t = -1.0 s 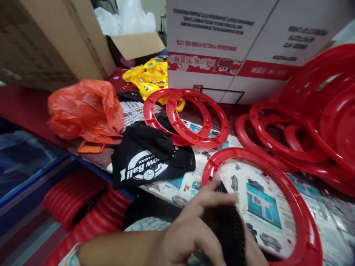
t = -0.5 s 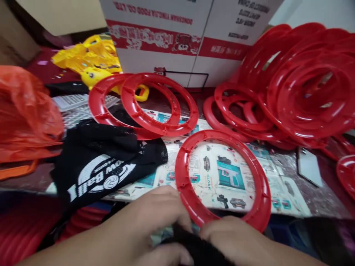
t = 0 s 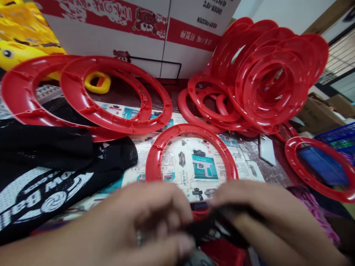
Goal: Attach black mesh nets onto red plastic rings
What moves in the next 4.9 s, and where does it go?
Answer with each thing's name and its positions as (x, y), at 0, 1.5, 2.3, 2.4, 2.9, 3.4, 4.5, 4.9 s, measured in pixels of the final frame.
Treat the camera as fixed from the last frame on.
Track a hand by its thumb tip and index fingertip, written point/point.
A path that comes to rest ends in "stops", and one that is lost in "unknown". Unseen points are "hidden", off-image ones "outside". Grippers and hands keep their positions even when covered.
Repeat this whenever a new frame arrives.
black mesh net with white logo: (210, 233) (174, 171) (173, 170) (177, 167) (175, 170) (174, 173) (173, 180) (173, 180)
left hand: (187, 203)/(187, 201) (167, 136)/(164, 141) (165, 135)/(167, 136) (169, 135)/(171, 136) unknown
right hand: (212, 181)/(200, 189) (172, 134)/(182, 143) (173, 133)/(179, 142) (174, 129)/(178, 139) unknown

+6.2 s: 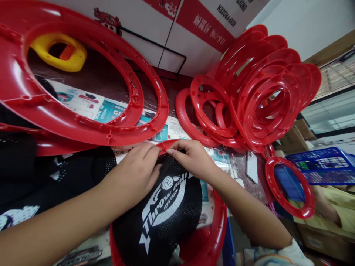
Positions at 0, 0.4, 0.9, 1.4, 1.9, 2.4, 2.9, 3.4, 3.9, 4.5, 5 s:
red plastic ring: (169, 210) (168, 210) (168, 209) (167, 209) (165, 211) (163, 211) (162, 212) (164, 216) (163, 214) stops
left hand: (157, 162)/(161, 155) (156, 161)/(161, 157) (158, 162)/(164, 154) (157, 163)/(170, 151) (153, 166)/(162, 154) (154, 168)/(168, 154) (154, 169)/(167, 154) (155, 174)/(168, 156) (159, 174)/(165, 158) stops
right hand: (167, 149)/(167, 154) (166, 149)/(166, 154) (174, 152)/(174, 155) (177, 147)/(176, 153) (173, 152)/(173, 156) (179, 148)/(178, 154) (178, 147)/(179, 153) (172, 151)/(174, 157) (181, 154)/(181, 159) (182, 151)/(182, 155) (180, 150)/(181, 154)

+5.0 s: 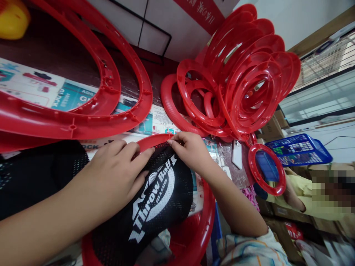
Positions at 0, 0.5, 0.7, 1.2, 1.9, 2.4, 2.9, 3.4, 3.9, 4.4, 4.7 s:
black mesh net with white logo: (147, 199) (143, 203) (151, 202) (155, 201) (156, 199) (156, 197) (156, 198) (156, 198) (155, 198) (155, 200) (157, 201)
red plastic ring: (150, 206) (153, 211) (154, 211) (153, 218) (151, 217) (150, 215) (150, 216) (149, 216) (148, 216) (149, 216) (151, 217)
left hand: (143, 167)/(152, 149) (147, 161)/(152, 149) (140, 159)/(149, 148) (144, 174)/(143, 164) (165, 149)/(161, 151) (166, 145)/(161, 148) (165, 146)/(161, 151) (165, 144)/(159, 149) (164, 147)/(160, 150) (164, 147)/(159, 150) (167, 148)/(159, 152)
right hand: (168, 140)/(169, 145) (140, 217)/(148, 200) (162, 218)/(159, 214) (169, 158)/(171, 160) (175, 150)/(172, 153) (173, 145)/(170, 148) (170, 143)/(172, 150) (169, 142)/(172, 149) (168, 143)/(172, 149) (168, 146)/(170, 150) (171, 155)/(172, 153)

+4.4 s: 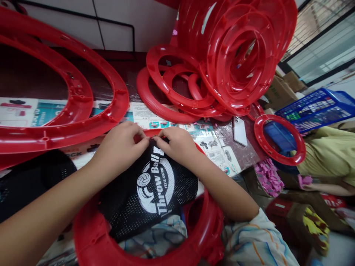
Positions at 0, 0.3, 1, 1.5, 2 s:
left hand: (146, 137)/(144, 142) (149, 138)/(144, 144) (149, 139)/(146, 143) (153, 143)/(161, 139) (155, 146)/(159, 139)
right hand: (153, 137)/(158, 141) (157, 144)/(160, 143) (169, 142)/(168, 146) (168, 136)/(169, 143) (168, 137)/(170, 143)

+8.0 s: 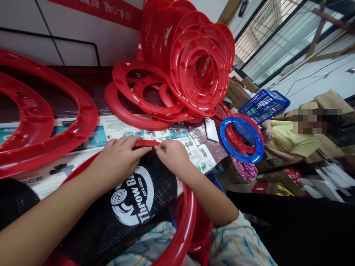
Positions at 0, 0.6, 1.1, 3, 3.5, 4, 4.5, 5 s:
right hand: (157, 145)/(159, 150) (158, 155)/(161, 156) (169, 148)/(168, 153) (159, 159)/(162, 162) (167, 152)/(165, 156) stops

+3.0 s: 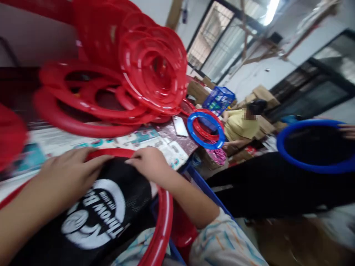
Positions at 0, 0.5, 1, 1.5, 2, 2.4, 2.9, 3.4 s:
black mesh net with white logo: (86, 220) (87, 222) (87, 222) (85, 221) (87, 221) (86, 221) (84, 222) (98, 221)
red plastic ring: (80, 229) (79, 238) (79, 239) (77, 239) (77, 237) (81, 235) (79, 235) (108, 227)
right hand: (124, 161)/(129, 164) (133, 153)/(132, 157) (132, 151)/(132, 156) (133, 151)/(132, 156) (132, 152)/(132, 157) (132, 152)/(133, 157) (131, 156)/(133, 160) (118, 169)/(126, 165)

